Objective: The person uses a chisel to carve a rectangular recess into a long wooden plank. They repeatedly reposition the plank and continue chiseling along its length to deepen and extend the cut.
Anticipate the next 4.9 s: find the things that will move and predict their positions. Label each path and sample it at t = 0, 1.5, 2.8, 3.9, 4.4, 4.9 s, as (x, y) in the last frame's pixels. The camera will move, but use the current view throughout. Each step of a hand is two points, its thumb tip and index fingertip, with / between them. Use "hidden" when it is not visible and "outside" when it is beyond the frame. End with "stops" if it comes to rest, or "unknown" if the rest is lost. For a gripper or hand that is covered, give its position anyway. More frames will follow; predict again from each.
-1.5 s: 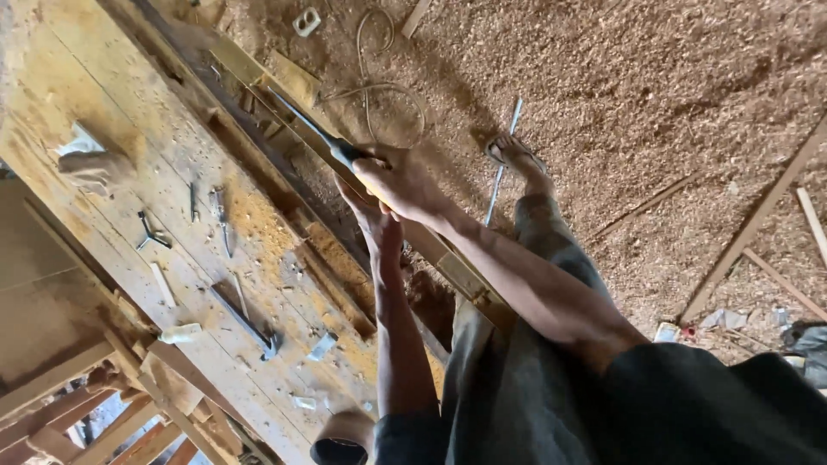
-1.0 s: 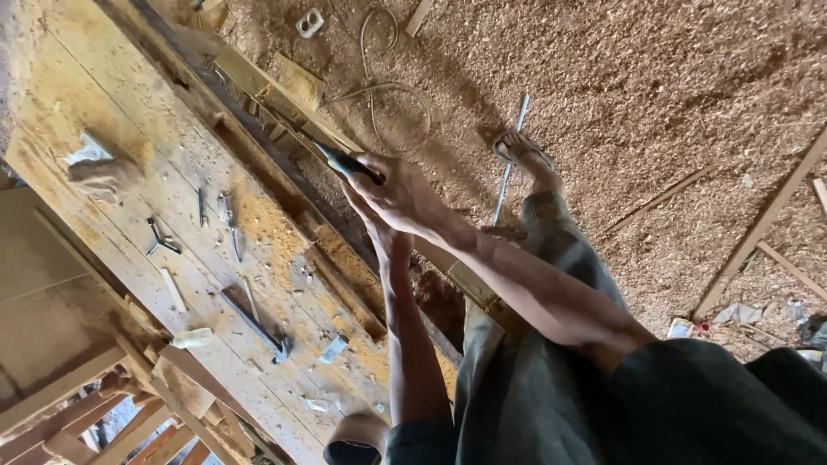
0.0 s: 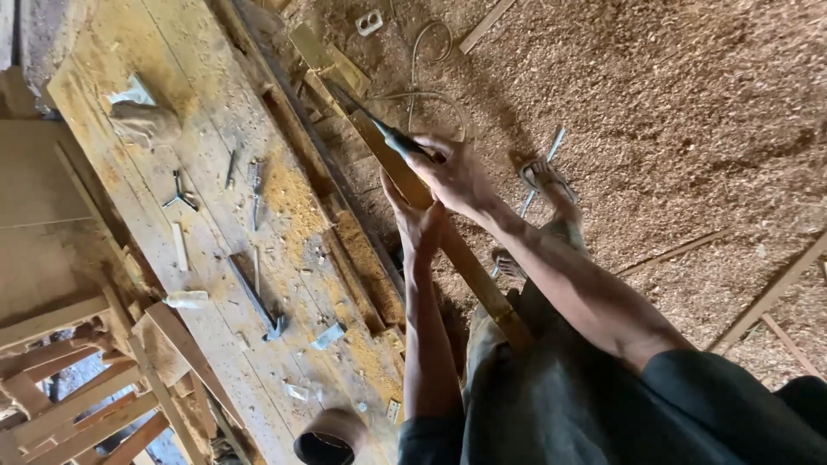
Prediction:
chisel with black and yellow handle: (388, 132) (370, 153) (443, 136) (581, 112) (406, 111) (424, 147)
long wooden plank frame with recesses: (407, 183) (387, 190) (370, 228) (433, 251) (397, 211) (436, 181)
left hand: (449, 197)/(385, 166) (448, 214)/(390, 172) (397, 237)/(340, 198) (442, 265)/(418, 271) (433, 245)/(379, 215) (482, 201)/(414, 178)
right hand: (405, 157)/(407, 140) (388, 184)/(389, 174) (451, 176)/(457, 155) (580, 115)/(593, 128) (437, 127)/(422, 98) (452, 175)/(439, 150)

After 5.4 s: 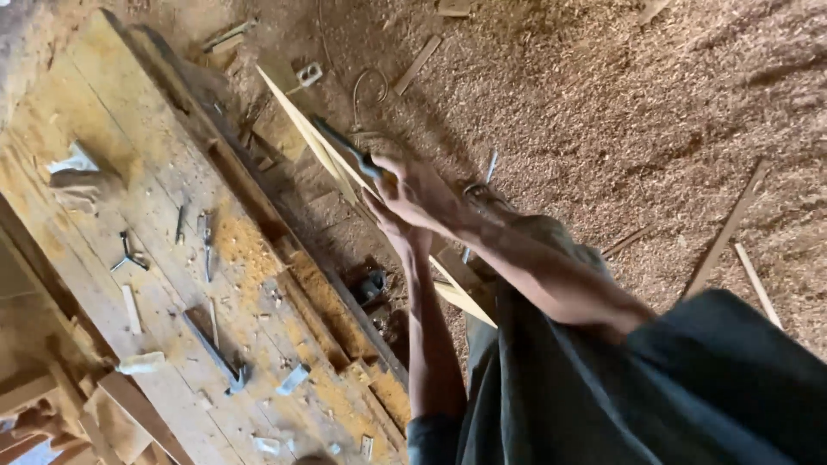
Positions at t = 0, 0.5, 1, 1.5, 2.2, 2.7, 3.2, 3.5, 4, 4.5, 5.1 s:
chisel with black and yellow handle: (362, 159) (335, 130) (344, 153) (355, 162) (352, 163) (350, 164) (343, 148) (349, 152) (346, 156) (347, 148) (347, 158)
long wooden plank frame with recesses: (381, 196) (362, 195) (359, 197) (372, 195) stops
left hand: (422, 185)/(368, 168) (407, 211)/(358, 191) (416, 194)/(369, 175) (414, 190)/(367, 174) (418, 190)/(359, 182) (415, 194)/(373, 180) (425, 194)/(361, 185) (424, 196)/(361, 188) (419, 202)/(357, 190) (422, 205)/(356, 191) (415, 209)/(351, 195)
right hand: (379, 183)/(364, 164) (356, 147)/(343, 120) (359, 182)/(351, 153) (369, 187)/(354, 165) (375, 185)/(358, 162) (366, 182)/(357, 169) (357, 168)/(350, 153) (367, 170)/(357, 156) (364, 173)/(354, 158) (360, 167)/(352, 154) (358, 174)/(352, 161)

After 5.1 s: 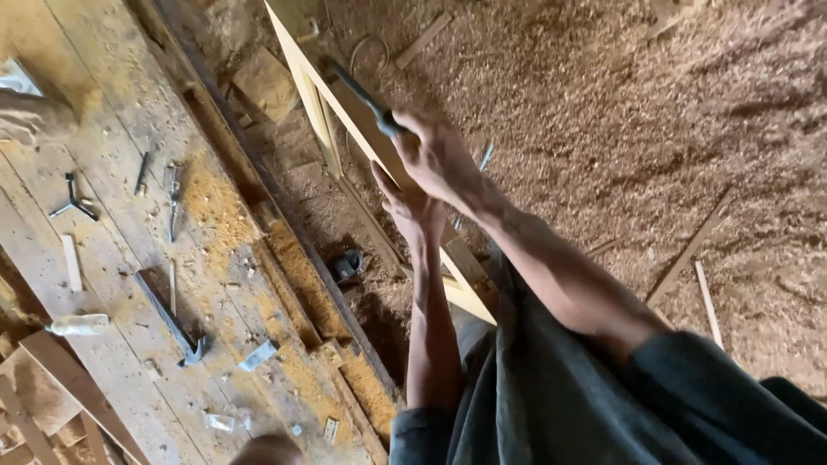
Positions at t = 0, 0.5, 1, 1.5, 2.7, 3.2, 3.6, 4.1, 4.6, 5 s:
chisel with black and yellow handle: (381, 116) (367, 107) (358, 116) (369, 122) (403, 70) (606, 246) (502, 149) (222, 10) (76, 130) (79, 111)
long wooden plank frame with recesses: (390, 161) (387, 162) (380, 166) (379, 165) (364, 205) (279, 258) (288, 283) (234, 277) (306, 291) (269, 266)
left hand: (437, 186)/(369, 161) (432, 185)/(365, 164) (431, 185)/(368, 162) (431, 186)/(366, 168) (396, 222)/(335, 189) (309, 280)/(260, 250) (304, 289)/(263, 279) (224, 315)/(235, 315) (298, 300)/(305, 304) (276, 304)/(292, 316)
right hand: (392, 136)/(386, 121) (379, 129)/(372, 114) (370, 144)/(361, 123) (383, 144)/(376, 126) (407, 94)/(411, 69) (603, 250)/(602, 247) (490, 149)/(512, 147) (240, 20)/(251, 20) (66, 82)/(43, 107) (34, 57)/(36, 93)

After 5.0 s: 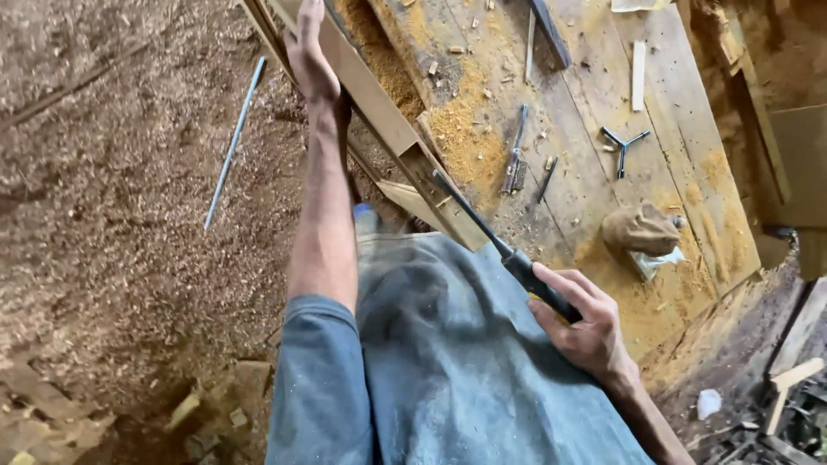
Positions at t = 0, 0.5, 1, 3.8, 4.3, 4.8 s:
chisel with black and yellow handle: (505, 252) (495, 225) (509, 236) (540, 223) (537, 227) (584, 200)
long wooden plank frame with recesses: (346, 71) (369, 65) (385, 70) (408, 76) hidden hidden
left hand: (310, 9)/outside (341, 77)/(355, 79) (341, 21)/(356, 44) (380, 36)/(379, 44) unknown
right hand: (531, 304)/(537, 269) (515, 275)/(525, 243) (527, 288)/(539, 256) (552, 256)/(561, 231) (554, 277)/(569, 244) (586, 256)/(606, 227)

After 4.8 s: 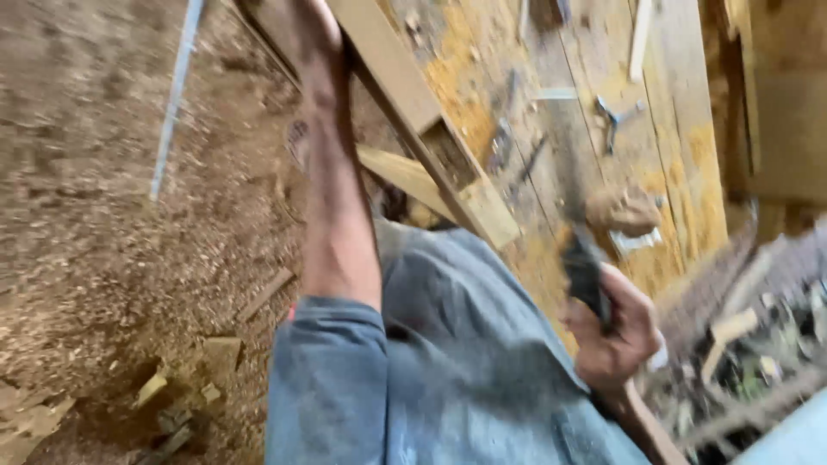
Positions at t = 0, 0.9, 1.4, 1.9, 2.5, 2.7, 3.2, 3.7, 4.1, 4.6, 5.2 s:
chisel with black and yellow handle: (578, 239) outside outside outside outside outside outside outside outside outside outside
long wooden plank frame with recesses: hidden (274, 15) (273, 27) (247, 3) outside outside outside outside outside outside (353, 62)
right hand: (576, 303)/(600, 272) (302, 68)/(302, 5) (245, 48)/outside (223, 26)/outside (237, 11)/outside outside (265, 21)/outside outside outside outside outside

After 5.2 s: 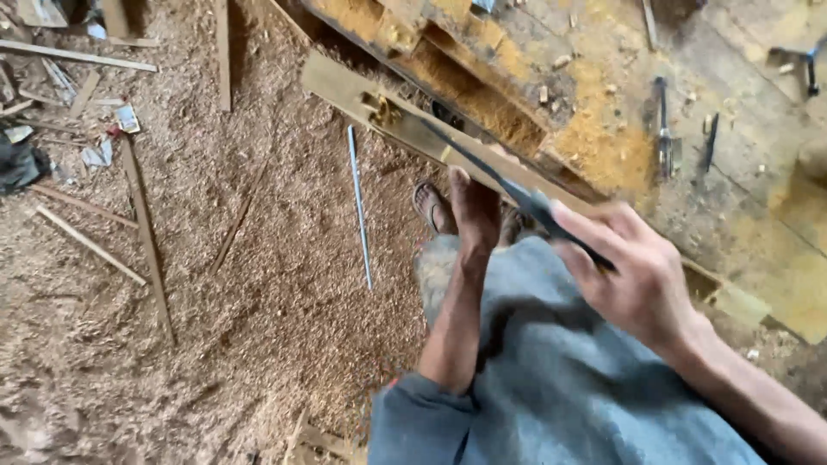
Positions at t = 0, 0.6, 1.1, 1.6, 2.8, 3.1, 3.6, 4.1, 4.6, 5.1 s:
chisel with black and yellow handle: (527, 203) (657, 158) (685, 177) (669, 307) (191, 202) (193, 159) (199, 139) (200, 134) (206, 121) (203, 121)
long wooden plank frame with recesses: (532, 185) (539, 212) (549, 227) (526, 270) (490, 244) (485, 238) (476, 220) (471, 221) stops
left hand: (454, 169)/(486, 142) (411, 191)/(398, 182) (362, 201)/(376, 166) (314, 167)/(312, 129) (391, 181)/(370, 198) (389, 173)/(383, 195) (394, 156)/(405, 163) (396, 157)/(409, 169) (409, 167)/(420, 178) (404, 161)/(419, 170)
right hand: (552, 243)/(550, 207) (627, 213)/(667, 177) (638, 228)/(679, 202) (604, 329)/(611, 301) (94, 200)/(167, 221) (87, 141)/(155, 175) (93, 115)/(154, 156) (101, 112)/(164, 152) (115, 104)/(179, 141) (124, 109)/(189, 150)

